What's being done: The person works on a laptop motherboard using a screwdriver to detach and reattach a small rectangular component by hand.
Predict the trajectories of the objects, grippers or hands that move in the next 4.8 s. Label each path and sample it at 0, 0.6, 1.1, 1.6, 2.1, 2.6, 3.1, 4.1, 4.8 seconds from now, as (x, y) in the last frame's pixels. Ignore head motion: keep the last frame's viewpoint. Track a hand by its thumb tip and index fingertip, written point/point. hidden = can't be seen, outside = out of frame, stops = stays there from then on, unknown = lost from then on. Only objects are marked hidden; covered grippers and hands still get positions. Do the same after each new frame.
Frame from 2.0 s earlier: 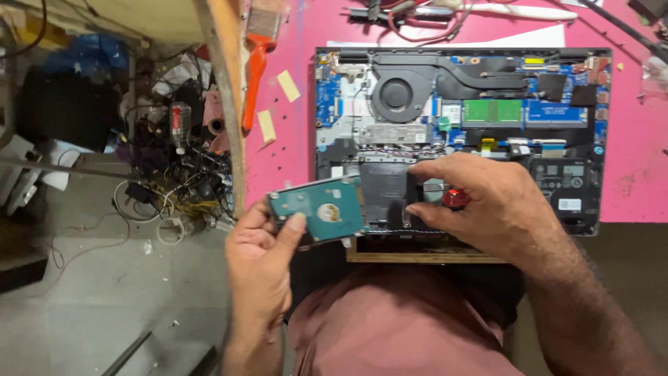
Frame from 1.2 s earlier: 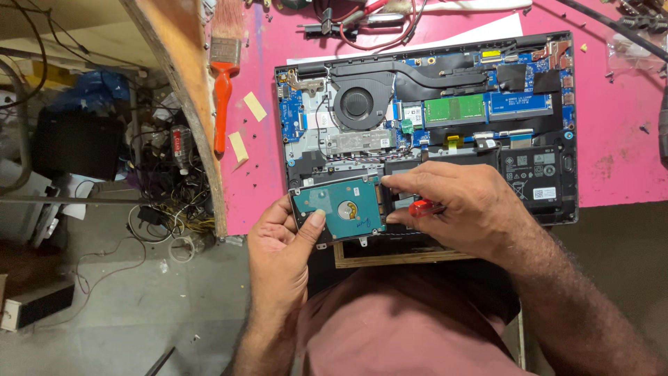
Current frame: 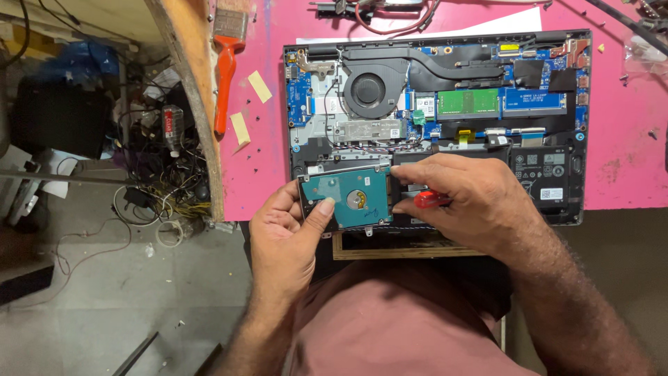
2.5-inch hard drive in metal caddy: (345, 197) (346, 202) (343, 201) (349, 198) (359, 197) (356, 195) (356, 195) (357, 194) (338, 187)
red-handled screwdriver: (431, 200) (434, 199) (432, 192) (436, 173) (440, 164) (437, 165) (445, 162) (444, 160) (489, 174)
black drive connector with ribbon cable: (395, 190) (394, 193) (393, 191) (401, 178) (407, 173) (402, 172) (403, 172) (403, 176) (386, 178)
left hand: (329, 202)/(324, 174) (329, 203)/(326, 177) (328, 201)/(325, 177) (335, 203)/(330, 178) (347, 206)/(337, 179) (347, 206)/(335, 180) (346, 206)/(332, 178) (349, 206)/(338, 179) (324, 188)/(321, 158)
right hand: (399, 212)/(399, 170) (412, 199)/(412, 176) (405, 199)/(406, 169) (405, 187)/(408, 171) (408, 181)/(419, 172) (405, 182)/(409, 169) (409, 182)/(412, 171) (407, 181)/(410, 169) (432, 192)/(439, 148)

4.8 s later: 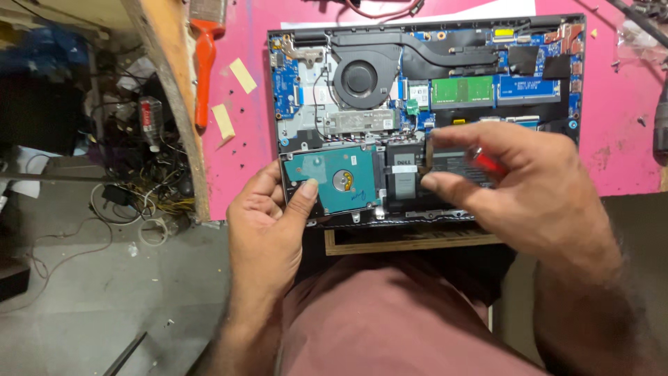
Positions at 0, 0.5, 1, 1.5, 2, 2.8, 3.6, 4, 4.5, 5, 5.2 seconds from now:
2.5-inch hard drive in metal caddy: (330, 181) (336, 183) (334, 189) (338, 188) (338, 189) stops
red-handled screwdriver: (486, 163) (424, 196) (416, 224) (408, 224) (390, 208) (386, 202) (391, 203) (391, 204) stops
left hand: (315, 183)/(312, 151) (322, 182)/(313, 150) (319, 193)/(304, 158) (324, 191)/(305, 155) (324, 195)/(293, 155) (313, 199)/(289, 161) (310, 215)/(293, 174) (309, 217)/(295, 181) (307, 221)/(296, 185) (309, 223)/(299, 191) (314, 232)/(301, 194)
right hand: (428, 183)/(435, 137) (394, 212)/(396, 168) (387, 235)/(388, 196) (386, 234)/(384, 196) (373, 226)/(365, 174) (368, 230)/(355, 170) (374, 225)/(361, 170) (374, 227)/(361, 173) (375, 228)/(364, 175) stops

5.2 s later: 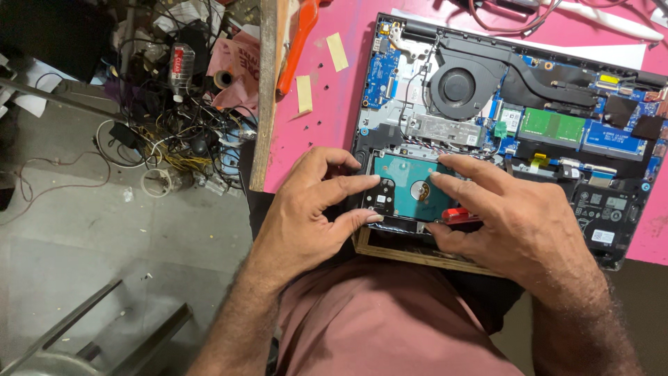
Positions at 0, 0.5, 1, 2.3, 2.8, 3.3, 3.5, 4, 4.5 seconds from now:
red-handled screwdriver: (459, 216) (461, 221) (471, 227) (453, 221) (448, 220) (449, 212) (451, 211) stops
left hand: (375, 220)/(374, 179) (376, 225)/(373, 182) (373, 224)/(368, 187) (389, 220)/(382, 166) (394, 226)/(381, 165) (367, 209)/(380, 166) (368, 209)/(379, 165) stops

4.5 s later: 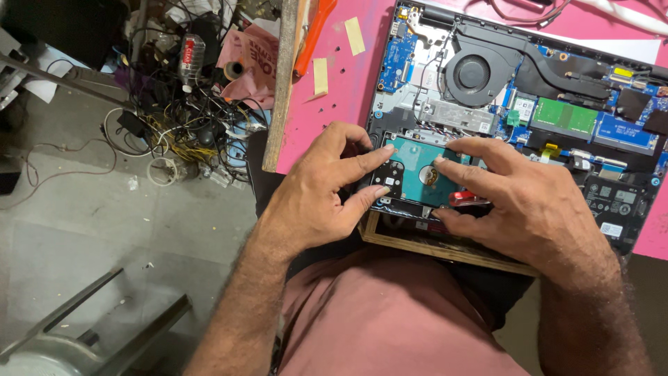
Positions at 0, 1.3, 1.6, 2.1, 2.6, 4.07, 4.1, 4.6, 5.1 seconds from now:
2.5-inch hard drive in metal caddy: (417, 172) (420, 172) (420, 171) (419, 171) (418, 171) (436, 167) (437, 167) (453, 161) (453, 161)
red-handled screwdriver: (467, 197) (470, 201) (468, 203) (462, 204) (457, 202) (528, 231) (534, 232) (552, 279) (546, 277)
black drive connector with ribbon cable: hidden hidden hidden hidden hidden (481, 171) (482, 171) (498, 164) (498, 164)
left hand: (383, 196)/(394, 150) (389, 211)/(392, 153) (388, 212)/(391, 154) (387, 204)/(387, 154) (391, 207)/(386, 152) (390, 204)/(390, 145) (390, 203)/(391, 145) (411, 217)/(433, 130) (422, 199)/(465, 122)
right hand: (443, 217)/(440, 164) (447, 216)/(445, 165) (447, 215)/(446, 167) (444, 212)/(447, 164) (442, 212)/(444, 164) (485, 216)/(520, 178) (490, 216)/(525, 179) (516, 248)/(545, 228) (520, 254)/(542, 235)

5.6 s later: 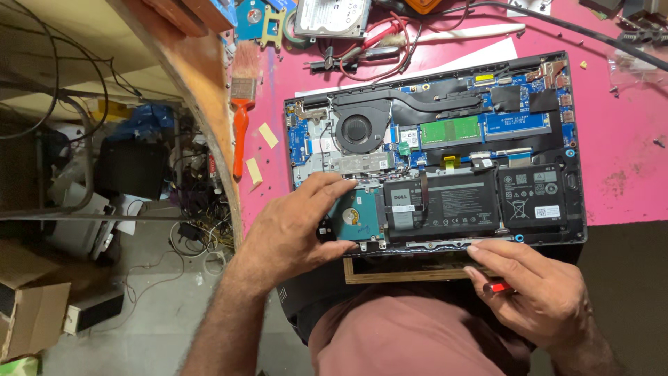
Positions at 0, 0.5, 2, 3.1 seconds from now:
red-handled screwdriver: (496, 287) (451, 287) (419, 201) (458, 210)
black drive connector with ribbon cable: (380, 207) (374, 212) (395, 198) (382, 209)
left hand: (349, 249)/(351, 182) (341, 253)/(341, 198) (333, 229)/(331, 214) (326, 226)/(320, 203)
right hand: (470, 274)/(476, 249) (427, 274)/(429, 249) (389, 215)/(390, 176) (438, 208)/(431, 179)

